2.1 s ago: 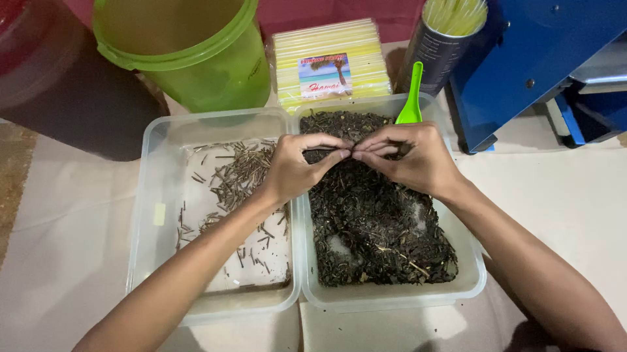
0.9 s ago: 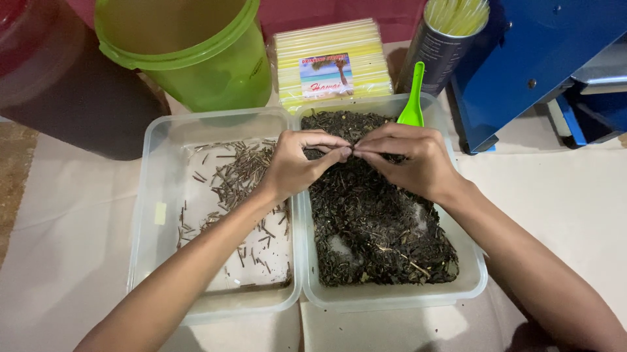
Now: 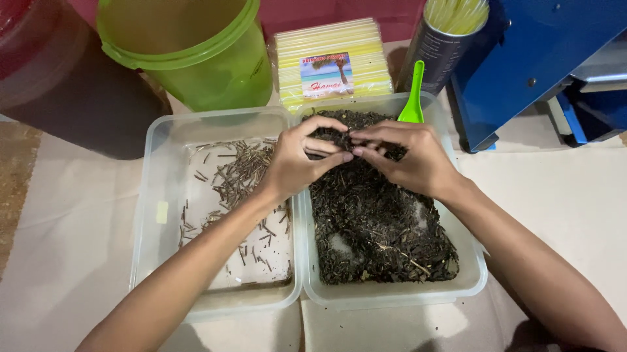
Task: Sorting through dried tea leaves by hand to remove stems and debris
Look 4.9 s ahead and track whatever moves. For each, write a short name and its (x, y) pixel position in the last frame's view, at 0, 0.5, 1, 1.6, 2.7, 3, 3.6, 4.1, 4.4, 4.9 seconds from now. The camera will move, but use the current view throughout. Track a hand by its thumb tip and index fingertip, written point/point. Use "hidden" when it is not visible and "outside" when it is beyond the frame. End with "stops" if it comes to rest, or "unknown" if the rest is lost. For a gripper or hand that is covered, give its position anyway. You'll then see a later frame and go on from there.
green plastic scoop: (413, 101) (413, 101) (413, 101) (413, 101) (413, 101) (413, 101) (412, 104) (413, 108) (418, 110) (384, 126)
small bunch of tea stems: (348, 142) (350, 146) (348, 144) (350, 146) (232, 173) hidden hidden hidden hidden hidden
left hand: (350, 159)/(348, 128) (350, 162)/(351, 141) (347, 161)/(351, 139) (347, 160)/(358, 139) (235, 182)/(235, 164) (243, 191)/(249, 178) (313, 168)/(316, 164) (348, 137)/(351, 134) (335, 126)/(338, 121) (329, 127)/(332, 127)
right hand: (360, 151)/(350, 138) (360, 150)/(354, 147) (356, 154)/(345, 154) (359, 153)/(356, 149) (253, 181)/(233, 173) (285, 160)/(268, 149) (399, 103)/(423, 106) (409, 113)/(406, 86) (421, 110)/(423, 108) (375, 133)/(374, 127)

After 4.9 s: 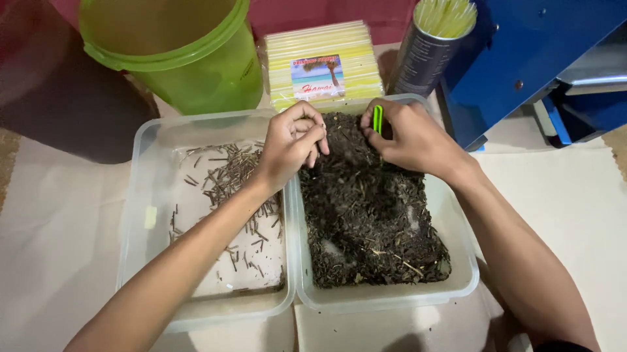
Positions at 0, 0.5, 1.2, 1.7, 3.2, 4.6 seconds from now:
green plastic scoop: (377, 127) (402, 124) (401, 113) stops
small bunch of tea stems: hidden hidden hidden hidden (343, 137) (332, 122)
left hand: (322, 129)/(326, 129) (322, 130)/(325, 125) (318, 120)/(319, 117) (331, 133)/(333, 128) (336, 141)/(342, 128) (331, 128)/(331, 121)
right hand: (368, 134)/(367, 129) (396, 118)/(390, 80) (350, 166)/(343, 166) (350, 159)/(349, 150) (351, 142)/(348, 139) (353, 154)/(355, 147)

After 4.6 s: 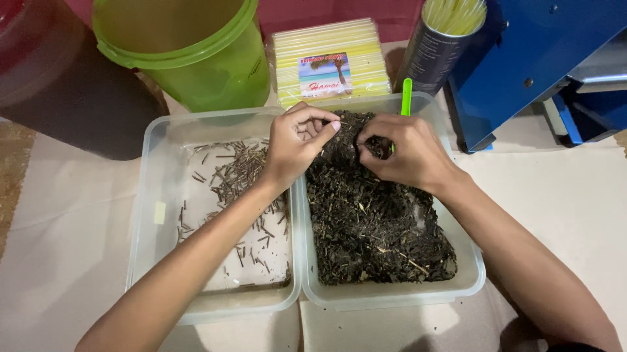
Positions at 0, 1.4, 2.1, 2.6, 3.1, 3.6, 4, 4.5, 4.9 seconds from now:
small bunch of tea stems: (338, 119) (352, 137) (352, 136) (345, 129) (345, 131) (349, 130) (344, 129) (345, 130) (341, 122)
left hand: (337, 125)/(338, 118) (347, 141)/(350, 128) (349, 139)/(350, 128) (340, 136)/(343, 126) (342, 135)/(341, 123) (342, 139)/(346, 123) (341, 138)/(342, 123) (343, 139)/(345, 127) (339, 132)/(346, 123)
right hand: (359, 151)/(361, 145) (353, 143)/(350, 142) (353, 141)/(349, 140) (372, 137)/(366, 128) (370, 134)/(365, 126) (382, 131)/(376, 124) (374, 152)/(377, 148) (381, 144)/(380, 125) (375, 155)/(379, 151)

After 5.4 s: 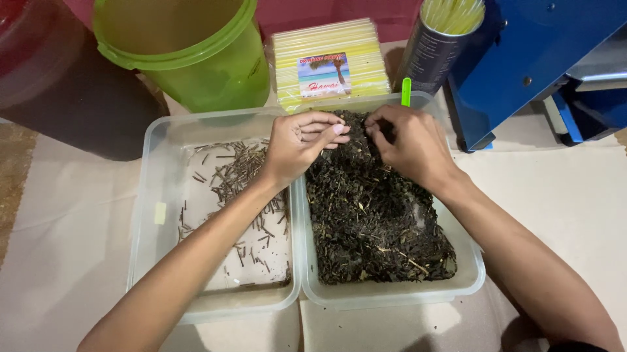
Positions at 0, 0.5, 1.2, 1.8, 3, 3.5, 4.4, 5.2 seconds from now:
small bunch of tea stems: (342, 122) (345, 129) (343, 128) (344, 128) (348, 123) (348, 129) (349, 134) (338, 120)
right hand: (374, 133)/(368, 125) (363, 134)/(360, 124) (382, 149)/(381, 148) (374, 136)/(375, 132) (368, 124)/(362, 117) (360, 140)/(350, 132) (355, 136)/(349, 135) (371, 154)/(375, 152)

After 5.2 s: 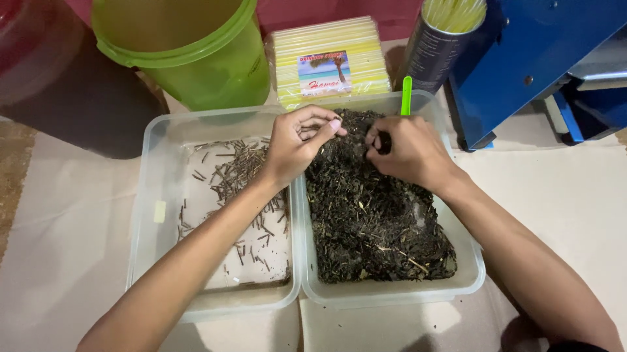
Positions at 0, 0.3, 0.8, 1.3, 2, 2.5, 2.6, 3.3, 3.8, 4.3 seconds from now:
green plastic scoop: (406, 110) (406, 110) (406, 110) (406, 110) (406, 125) (403, 106) (406, 111) (404, 117) (413, 156) (403, 142)
small bunch of tea stems: (339, 118) (340, 118) (351, 138) (349, 130) (326, 131) (323, 138) hidden hidden hidden hidden
left hand: (341, 123)/(343, 119) (341, 122)/(342, 117) (348, 144)/(351, 136) (346, 136)/(351, 128) (338, 130)/(347, 125) (342, 132)/(350, 122) (342, 131)/(349, 124) stops
right hand: (372, 153)/(376, 151) (366, 137)/(364, 133) (358, 144)/(354, 140) (363, 145)/(348, 133) (399, 113)/(415, 113) (406, 107)/(401, 96) (404, 107)/(399, 102) (410, 121)/(409, 123) (413, 163)/(406, 164) (391, 194)/(396, 197)

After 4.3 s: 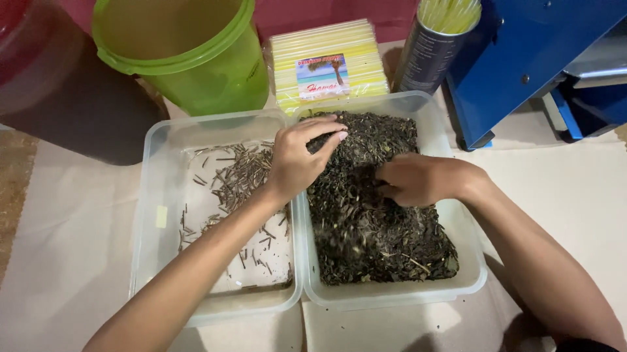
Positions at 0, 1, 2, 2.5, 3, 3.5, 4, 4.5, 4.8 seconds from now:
green plastic scoop: (398, 142) (375, 111) (397, 198) (381, 141) (381, 121) (412, 121) (393, 114) stops
left hand: (342, 135)/(346, 130) (330, 125)/(334, 114) (342, 133)/(345, 122) (336, 129)/(337, 118) (330, 125)/(330, 114) (336, 127)/(336, 119) (338, 128)/(337, 119) (336, 126)/(337, 124) (337, 127)/(338, 126)
right hand: (389, 194)/(394, 197) (387, 118)/(387, 103) (414, 195)/(422, 203) (406, 160)/(412, 163) (403, 123)/(377, 115) (415, 117)/(423, 100) (420, 141)/(406, 136) (392, 179)/(401, 174) (399, 157)/(400, 151)

